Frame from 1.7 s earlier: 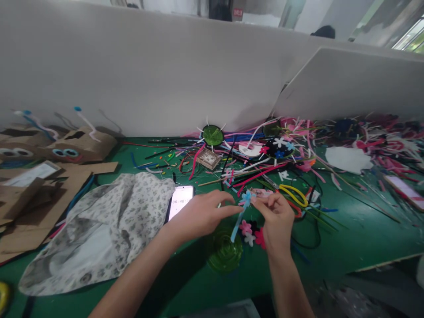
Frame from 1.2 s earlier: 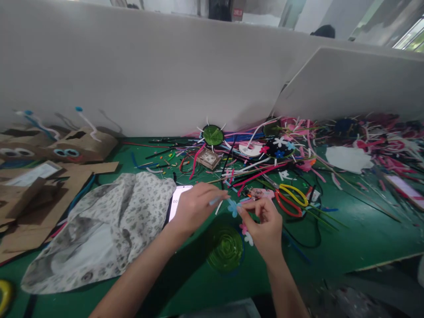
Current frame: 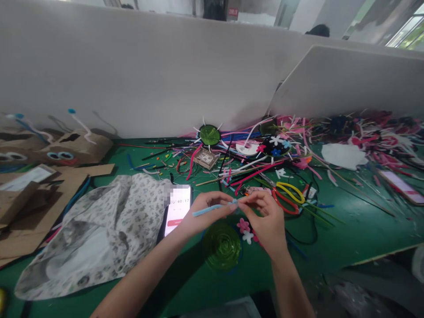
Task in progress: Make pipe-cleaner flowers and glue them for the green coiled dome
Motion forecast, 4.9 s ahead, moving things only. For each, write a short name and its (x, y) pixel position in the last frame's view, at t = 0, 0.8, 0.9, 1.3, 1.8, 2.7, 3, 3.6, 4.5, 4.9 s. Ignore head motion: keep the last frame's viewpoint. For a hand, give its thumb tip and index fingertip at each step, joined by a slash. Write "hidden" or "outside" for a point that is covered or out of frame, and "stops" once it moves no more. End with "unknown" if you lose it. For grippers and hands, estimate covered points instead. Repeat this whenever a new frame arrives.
light blue pipe-cleaner flower: (235, 202) (237, 201) (239, 200) (236, 204) (237, 207) (227, 199) (227, 189) (226, 190) (218, 192) (215, 192)
scissors with red and yellow handles: (284, 195) (284, 195) (284, 195) (284, 195) (284, 195) (283, 189) (293, 198) (255, 219) (242, 216) (238, 216)
hot pink pipe cleaner: hidden hidden hidden hidden hidden hidden (290, 158) (282, 205) (274, 199) (271, 199)
left hand: (237, 205)/(235, 203) (232, 196)/(230, 200) (231, 195)/(230, 204) (231, 198)/(230, 208) (234, 207)/(234, 209) (224, 199)/(221, 204) (223, 193)/(221, 194) (223, 196)/(222, 199) (218, 199)/(219, 207) (216, 199)/(216, 212)
right hand: (241, 202)/(248, 200) (244, 201)/(257, 198) (245, 200)/(257, 197) (238, 204)/(252, 198) (245, 211)/(254, 211) (290, 196)/(289, 189) (286, 202)/(297, 199) (253, 225)/(263, 216) (240, 224)/(252, 217) (236, 224)/(249, 218)

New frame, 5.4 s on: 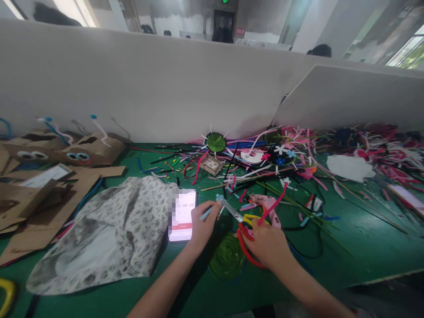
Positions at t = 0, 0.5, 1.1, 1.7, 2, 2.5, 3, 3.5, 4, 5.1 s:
light blue pipe-cleaner flower: (219, 199) (218, 199) (232, 206) (233, 206) (238, 212) (236, 260) (260, 265) (265, 267) (256, 261) (256, 261)
scissors with red and yellow handles: (243, 223) (255, 216) (258, 229) (282, 187) (283, 191) (284, 195) stops
hot pink pipe cleaner: (274, 205) (268, 201) (270, 207) (265, 181) (262, 187) stops
left hand: (219, 202)/(219, 215) (217, 197)/(219, 207) (230, 186)/(226, 171) (233, 209)/(231, 204) (239, 212)/(229, 207) (241, 258)/(221, 249) (204, 264)/(206, 260) (205, 262)/(209, 263) (211, 254)/(216, 251) (240, 251)/(236, 234)
right hand: (240, 230)/(253, 226) (255, 221)/(265, 219) (261, 239)/(266, 230) (279, 189)/(288, 186) (281, 195)/(281, 189) (235, 256)/(236, 258) (268, 264)/(267, 266) (274, 276)/(268, 277) (278, 257)/(275, 252) (276, 224)/(286, 225)

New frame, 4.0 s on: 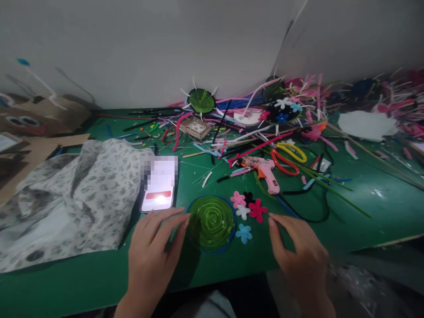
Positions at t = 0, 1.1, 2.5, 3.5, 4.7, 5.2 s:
green coiled dome with blue rim: (211, 223) (214, 222) (212, 224) (207, 222) (210, 237) (213, 229)
pink pipe-cleaner flower: (238, 200) (238, 200) (238, 200) (238, 200) (217, 272) (223, 250)
left hand: (186, 224)/(191, 220) (224, 219)/(220, 200) (205, 233)/(203, 206) (207, 239)/(199, 203) (202, 267)/(200, 219) (199, 227)/(192, 206)
right hand: (274, 224)/(270, 219) (272, 187)/(286, 188) (285, 194)/(275, 178) (258, 225)/(246, 216) (225, 256)/(227, 257) (230, 246)/(229, 251)

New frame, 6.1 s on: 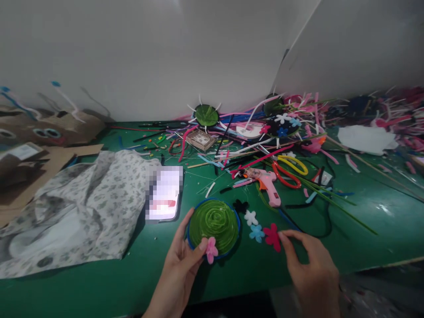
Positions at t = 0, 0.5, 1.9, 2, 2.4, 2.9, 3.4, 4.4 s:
green coiled dome with blue rim: (213, 229) (213, 231) (214, 235) (214, 235) (216, 242) (220, 237) (218, 249) (216, 251)
pink pipe-cleaner flower: (210, 249) (204, 252) (204, 262) (204, 263) (202, 274) (213, 272) (202, 276) (205, 283)
red pipe-cleaner flower: (273, 236) (275, 232) (224, 237) (224, 238) (222, 246) (229, 249) (227, 240) (222, 246)
left hand: (208, 237)/(190, 210) (205, 238)/(197, 207) (219, 228)/(203, 214) (219, 228)/(202, 214) (218, 237)/(203, 218) (219, 242)/(203, 217) (214, 235)/(204, 225) (222, 255)/(206, 227)
right hand: (278, 238)/(281, 234) (272, 233)/(276, 231) (235, 235)/(230, 233) (233, 240)/(229, 233) (227, 248)/(230, 249) (241, 256)/(240, 260) (237, 271)/(225, 265) (227, 253)/(223, 242)

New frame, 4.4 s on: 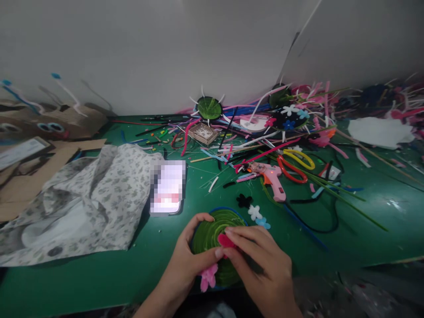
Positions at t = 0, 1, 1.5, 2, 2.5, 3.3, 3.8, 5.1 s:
green coiled dome with blue rim: (220, 245) (220, 249) (219, 246) (215, 228) (210, 209) stops
pink pipe-cleaner flower: (209, 276) (196, 271) (200, 273) (207, 254) (199, 245) (218, 247) (230, 251) (250, 246)
red pipe-cleaner flower: (227, 241) (224, 242) (226, 244) (256, 235) (238, 253) (228, 239) (225, 237) (235, 241)
left hand: (226, 249)/(210, 221) (217, 230)/(207, 213) (220, 232)/(207, 214) (208, 225)/(207, 209) (206, 256)/(205, 227) (216, 250)/(219, 231) (225, 245)/(228, 228) (232, 246)/(240, 235)
right hand: (231, 247)/(228, 236) (236, 255)/(229, 228) (239, 251)/(237, 229) (252, 238)/(254, 227) (244, 252)/(240, 243) (239, 241)/(233, 236) (240, 245)/(241, 256) (262, 222)/(257, 214)

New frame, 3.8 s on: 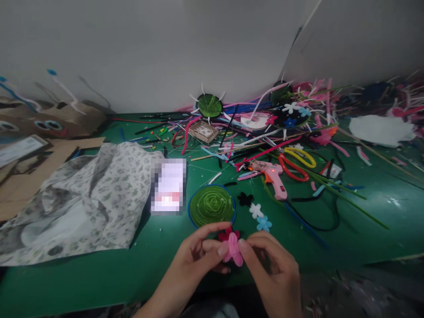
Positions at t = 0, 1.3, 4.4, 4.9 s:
pink pipe-cleaner flower: (233, 249) (252, 246) stops
red pipe-cleaner flower: (227, 236) (236, 240) (228, 240) (228, 240)
white pipe-cleaner flower: (256, 210) (256, 210) (253, 226) (253, 226)
left hand: (228, 243)/(230, 227) (234, 244)/(241, 233) unknown
right hand: (242, 244)/(243, 255) (264, 220)/(259, 212) (235, 157)/(237, 161) (261, 178)/(273, 176)

